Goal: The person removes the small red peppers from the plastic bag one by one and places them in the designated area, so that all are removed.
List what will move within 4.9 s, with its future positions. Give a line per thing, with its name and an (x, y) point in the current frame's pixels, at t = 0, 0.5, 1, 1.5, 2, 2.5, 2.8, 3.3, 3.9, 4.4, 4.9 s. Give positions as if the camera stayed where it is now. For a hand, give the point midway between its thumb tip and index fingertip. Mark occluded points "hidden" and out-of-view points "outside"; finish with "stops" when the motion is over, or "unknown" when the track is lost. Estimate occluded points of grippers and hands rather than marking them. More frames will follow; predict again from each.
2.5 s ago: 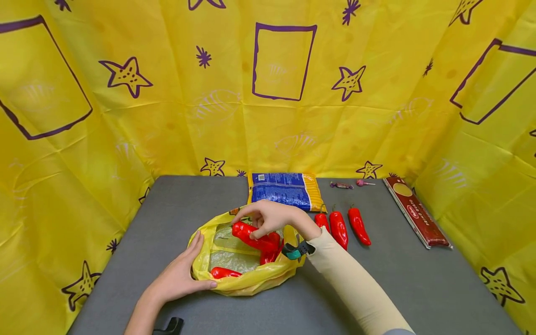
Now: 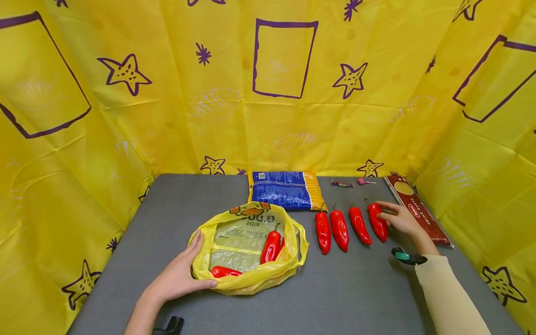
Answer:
right hand: (376, 209) (380, 206) (380, 201) (349, 189) (288, 195) (230, 206) (214, 220) (210, 260) (215, 279) stops

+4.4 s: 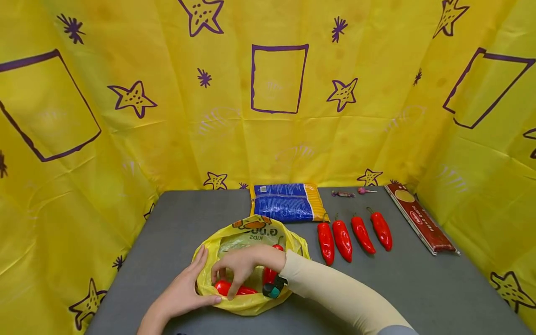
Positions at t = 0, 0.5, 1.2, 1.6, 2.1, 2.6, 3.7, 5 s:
small red pepper: (234, 289) (237, 287) (241, 282) (248, 273) (261, 246) (298, 228) (345, 285) (344, 284)
right hand: (218, 295) (218, 292) (219, 283) (226, 271) (243, 238) (290, 215) (339, 267) (342, 262)

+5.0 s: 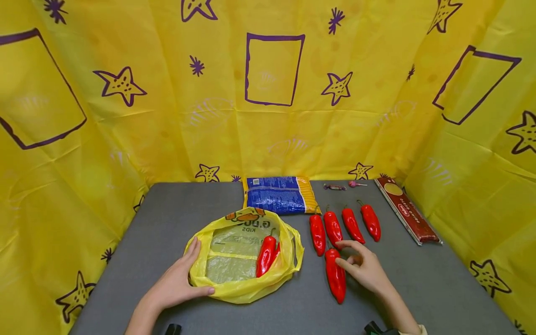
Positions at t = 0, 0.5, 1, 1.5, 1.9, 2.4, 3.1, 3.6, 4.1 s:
small red pepper: (266, 255) (266, 255) (266, 255) (266, 255) (266, 255) (258, 254) (255, 254) (254, 253) (248, 244)
right hand: (334, 254) (319, 232) (280, 213) (252, 217) (253, 231) (249, 247) (244, 246) (243, 245) (238, 231)

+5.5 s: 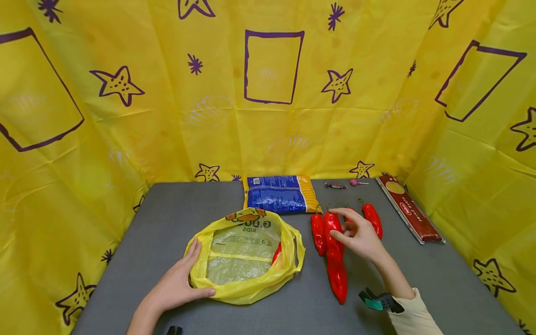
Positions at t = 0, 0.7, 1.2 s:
small red pepper: (333, 238) (362, 261) (358, 265)
right hand: (327, 224) (356, 246) (350, 250)

